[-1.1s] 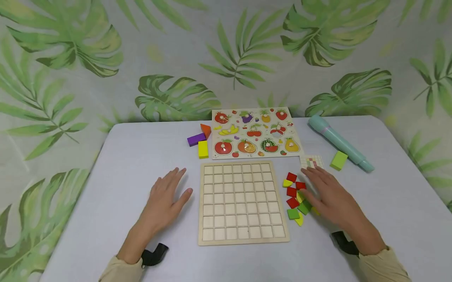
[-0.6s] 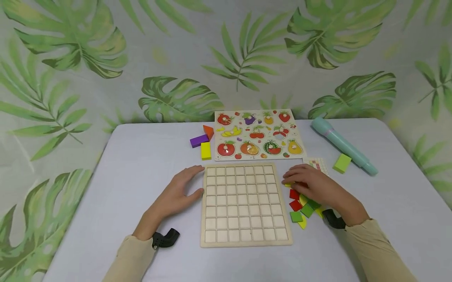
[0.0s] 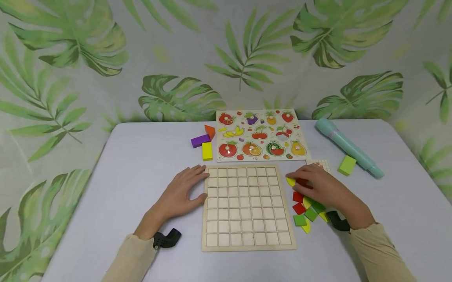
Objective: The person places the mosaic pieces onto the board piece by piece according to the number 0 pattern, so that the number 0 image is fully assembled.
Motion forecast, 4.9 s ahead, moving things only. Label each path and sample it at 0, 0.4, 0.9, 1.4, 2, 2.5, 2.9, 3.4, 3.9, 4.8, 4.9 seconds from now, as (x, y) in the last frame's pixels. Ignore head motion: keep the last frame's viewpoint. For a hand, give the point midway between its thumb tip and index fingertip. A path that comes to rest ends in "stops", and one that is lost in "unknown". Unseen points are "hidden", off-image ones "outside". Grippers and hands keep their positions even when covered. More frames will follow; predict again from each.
yellow quarter-round mosaic piece: (291, 182) (291, 182) (290, 181) (271, 176) (243, 178) (232, 181) stops
right hand: (292, 183) (291, 184) (291, 183) (273, 178) (244, 179) (234, 182) (235, 184) (244, 185) (267, 181) (301, 179) (302, 181)

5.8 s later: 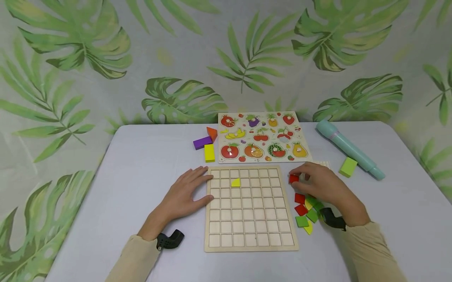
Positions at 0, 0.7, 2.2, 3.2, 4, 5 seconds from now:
red square mosaic piece: (294, 179) (262, 177) (245, 182) stops
yellow quarter-round mosaic piece: (308, 204) (308, 204) (308, 204) (308, 204) (308, 204) (302, 188)
right hand: (293, 180) (262, 179) (260, 183) (307, 194) (316, 203) (303, 186)

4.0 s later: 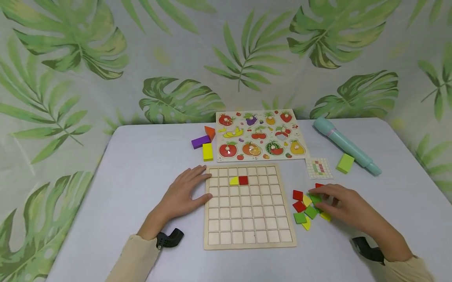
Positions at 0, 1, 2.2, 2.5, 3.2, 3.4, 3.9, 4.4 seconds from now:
yellow quarter-round mosaic piece: (307, 201) (300, 185) (294, 178) (283, 176) (255, 182) stops
right hand: (314, 200) (300, 183) (293, 180) (283, 177) (257, 181) (256, 182) (257, 185) (277, 184)

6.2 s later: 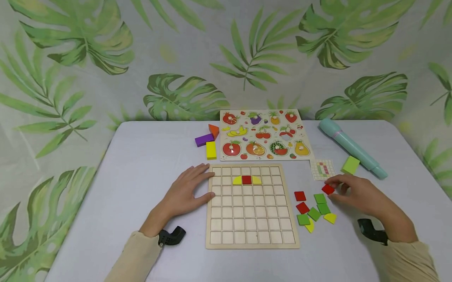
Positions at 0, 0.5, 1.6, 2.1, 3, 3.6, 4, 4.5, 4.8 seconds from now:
red square mosaic piece: (328, 189) (316, 186) (263, 188) (258, 190) stops
red square mosaic piece: (299, 196) (299, 196) (299, 196) (299, 196) (299, 196) (300, 196) (296, 192) (277, 195) (266, 199)
right hand: (329, 190) (318, 186) (267, 189) (262, 193) (294, 191) (302, 196) (298, 194) (279, 196) (269, 200)

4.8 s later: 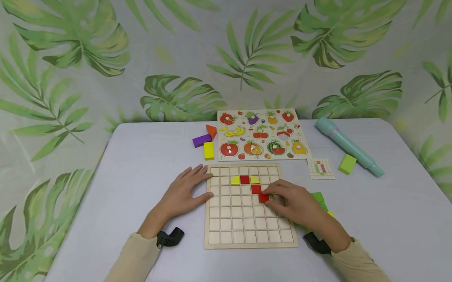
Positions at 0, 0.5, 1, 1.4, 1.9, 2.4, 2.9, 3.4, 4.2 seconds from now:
red square mosaic piece: (300, 207) (300, 207) (300, 207) (300, 207) (300, 207) (300, 202) (297, 199) (282, 198) (261, 212)
right hand: (267, 200) (262, 202) (264, 201) (279, 198) (295, 201) (300, 203) (298, 201) (283, 199) (262, 213)

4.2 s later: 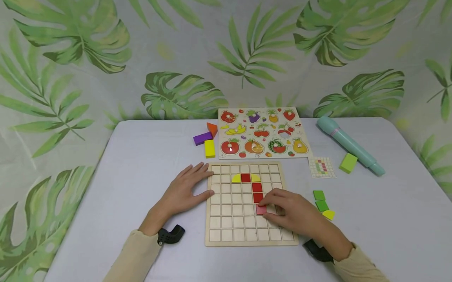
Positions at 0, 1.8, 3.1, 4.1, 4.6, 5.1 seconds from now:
yellow quarter-round mosaic piece: (329, 214) hidden (324, 225) (322, 231) (311, 225) (281, 220)
right hand: (263, 211) (303, 202) (326, 226) (321, 231) (310, 226) (281, 221)

